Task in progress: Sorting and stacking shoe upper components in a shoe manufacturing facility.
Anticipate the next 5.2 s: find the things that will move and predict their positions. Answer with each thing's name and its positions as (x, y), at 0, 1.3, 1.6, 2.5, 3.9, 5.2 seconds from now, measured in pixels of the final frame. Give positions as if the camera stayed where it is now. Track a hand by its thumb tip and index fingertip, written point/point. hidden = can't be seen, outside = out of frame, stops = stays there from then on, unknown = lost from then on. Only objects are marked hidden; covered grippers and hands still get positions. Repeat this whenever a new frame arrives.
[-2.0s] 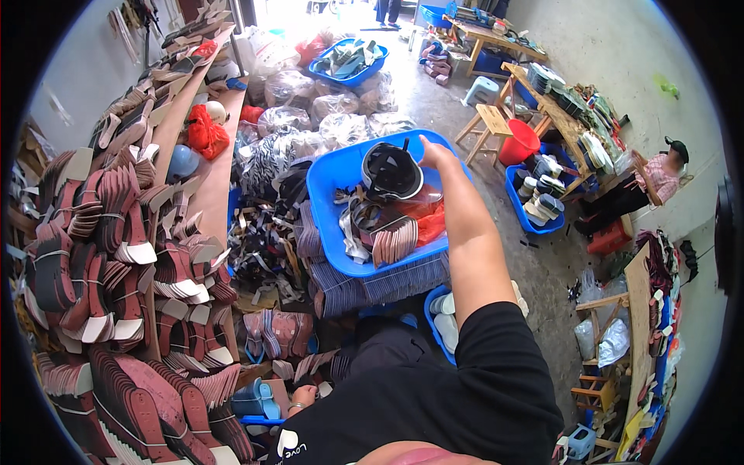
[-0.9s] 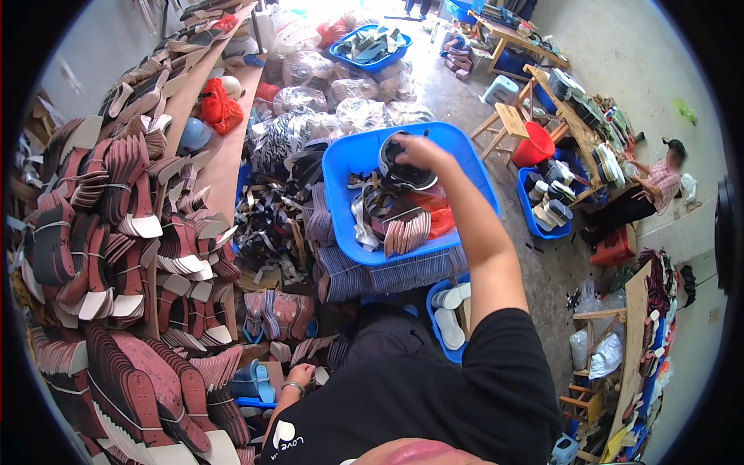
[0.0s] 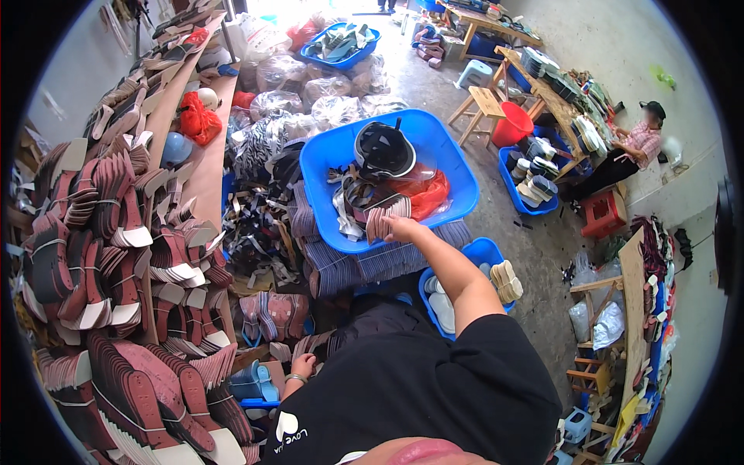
left hand: (315, 356)/(314, 354) (320, 359)/(320, 358) (322, 358)/(321, 358) (321, 356)/(322, 355) (325, 359)/(324, 358) (321, 387)/(321, 387)
right hand: (387, 244)/(381, 218) (387, 266)/(386, 238) (387, 269)/(385, 239) (388, 271)/(386, 239) (391, 270)/(390, 238) (386, 267)/(382, 238)

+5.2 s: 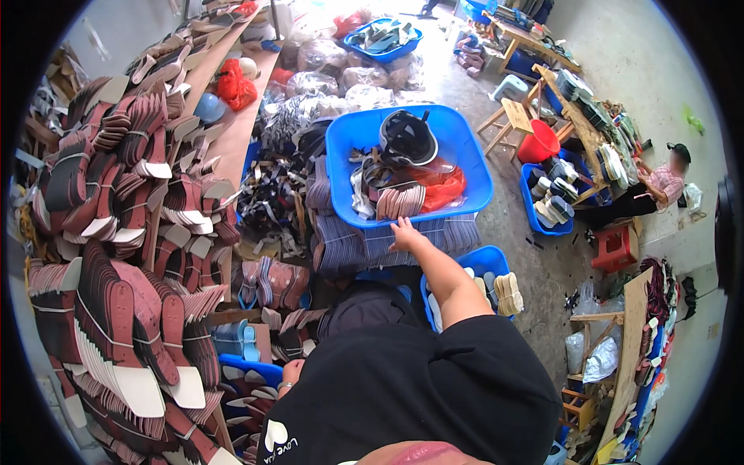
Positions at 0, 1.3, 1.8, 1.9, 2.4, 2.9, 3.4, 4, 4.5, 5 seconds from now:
left hand: (303, 360)/(304, 361) (316, 171)/(317, 186) (312, 176)/(337, 165) (324, 204)/(350, 203) (318, 278)/(323, 276) (269, 328)/(270, 312) (286, 365)/(289, 370) (281, 279)/(279, 276) (294, 237)/(295, 235) (297, 173)/(304, 177)
right hand: (390, 251)/(393, 223) (375, 76)/(385, 76) (296, 150)/(308, 154) (352, 134)/(363, 126) (285, 316)/(279, 319) (264, 341)/(256, 335) (301, 306)/(295, 294) (362, 122)/(370, 103) (362, 135)/(364, 121) (289, 200)/(295, 199)

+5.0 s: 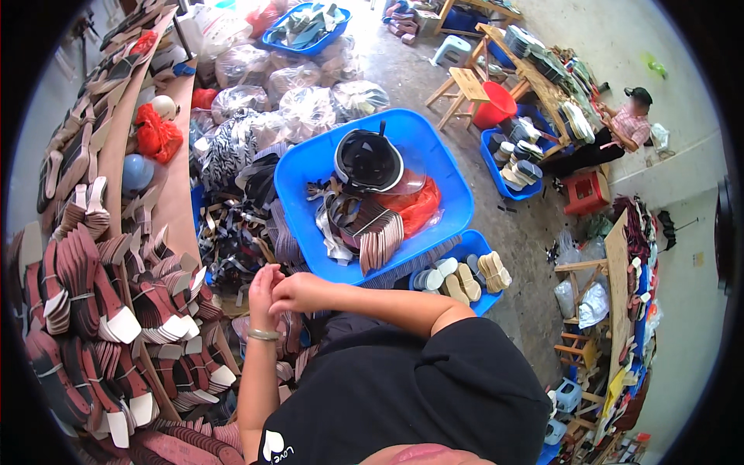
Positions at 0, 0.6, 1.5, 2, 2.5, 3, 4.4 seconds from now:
left hand: (266, 267)/(276, 267) (283, 241)/(287, 260) (288, 328)/(292, 325) (317, 382)/(324, 381) (352, 430)/(356, 426) (344, 418)/(347, 415) (347, 424)/(350, 420)
right hand: (275, 313)/(279, 304) (314, 247)/(317, 241) (270, 360)/(255, 349) (321, 376)/(317, 368) (336, 389)/(331, 384) (354, 370)/(352, 365) (348, 376)/(349, 371)

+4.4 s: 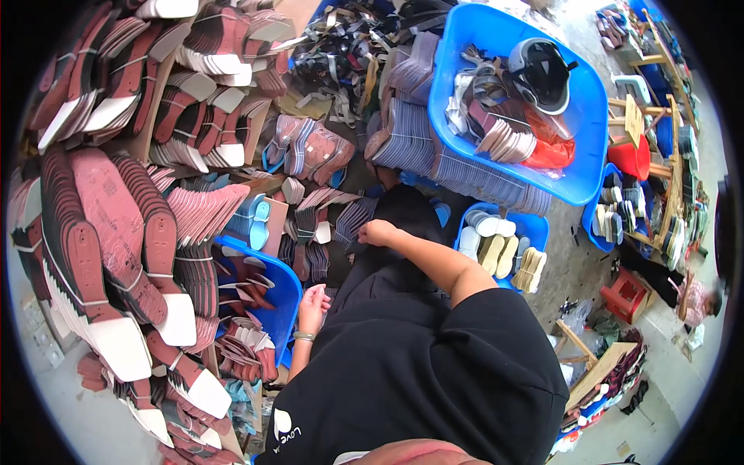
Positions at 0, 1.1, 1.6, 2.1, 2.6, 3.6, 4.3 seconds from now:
left hand: (321, 288)/(326, 286) (333, 272)/(337, 271) (327, 274)/(332, 273) (329, 273)/(333, 273) (336, 271)/(339, 271) (322, 241)/(323, 238) (282, 200)/(277, 193)
right hand: (360, 242)/(364, 238) (492, 150)/(529, 135) (515, 149)/(533, 142) (529, 152)/(528, 144) (538, 149)/(534, 146) (335, 138)/(336, 122) (284, 150)/(283, 140)

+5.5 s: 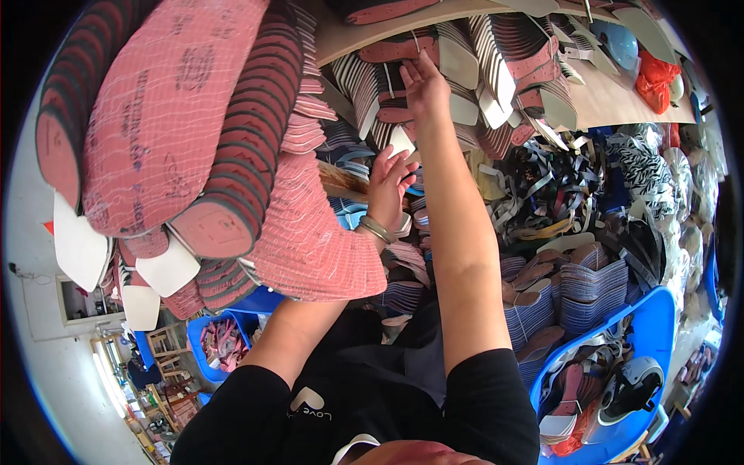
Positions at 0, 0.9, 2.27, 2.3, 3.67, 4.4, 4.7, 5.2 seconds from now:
thick bundle of black-edged red soles: (407, 51) (399, 52) (382, 92) (388, 94) hidden hidden hidden (386, 325)
slim bundle of red soles with white tips: (356, 91) (356, 91) (356, 91) (356, 91) (356, 91) (352, 88) (367, 90) (381, 105)
left hand: (401, 159)/(395, 146) (419, 156)/(416, 143) (374, 95)/(406, 93) (375, 100)/(407, 98) unknown
right hand: (424, 57)/(416, 54) (424, 46)/(431, 40) (405, 58)/(437, 44) (411, 59)/(442, 46) (412, 159)/(402, 112) (372, 102)/(340, 94) (386, 103)/(367, 96) (390, 107)/(378, 103)

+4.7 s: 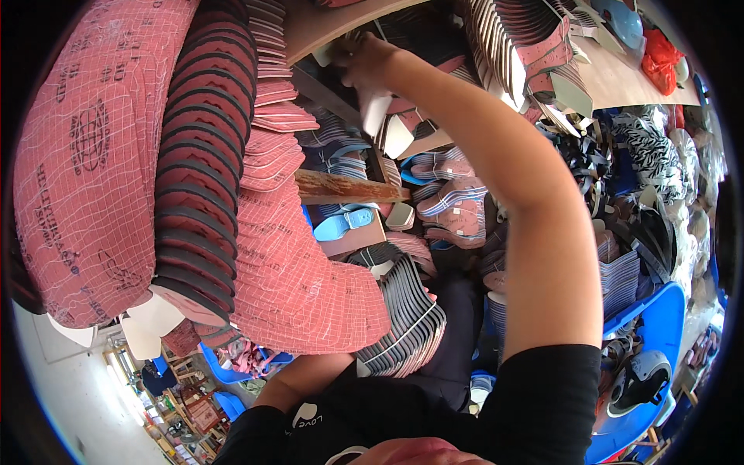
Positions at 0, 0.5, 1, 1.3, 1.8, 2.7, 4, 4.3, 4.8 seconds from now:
thick bundle of black-edged red soles: hidden (395, 331) (385, 357) (381, 360) (386, 362) (401, 371) (472, 309) (449, 315) (452, 204)
slim bundle of red soles with white tips: (356, 79) (372, 96) (358, 100) (357, 97) (393, 78) (610, 457) (638, 339) stops
right hand: (378, 93)/(356, 85) (383, 97)/(370, 92) (378, 107)/(355, 100) (394, 106)/(361, 94) (428, 97)/(389, 63) (605, 450)/(631, 453) (536, 288)/(524, 276) (503, 303)/(487, 284) (493, 184)/(472, 169)

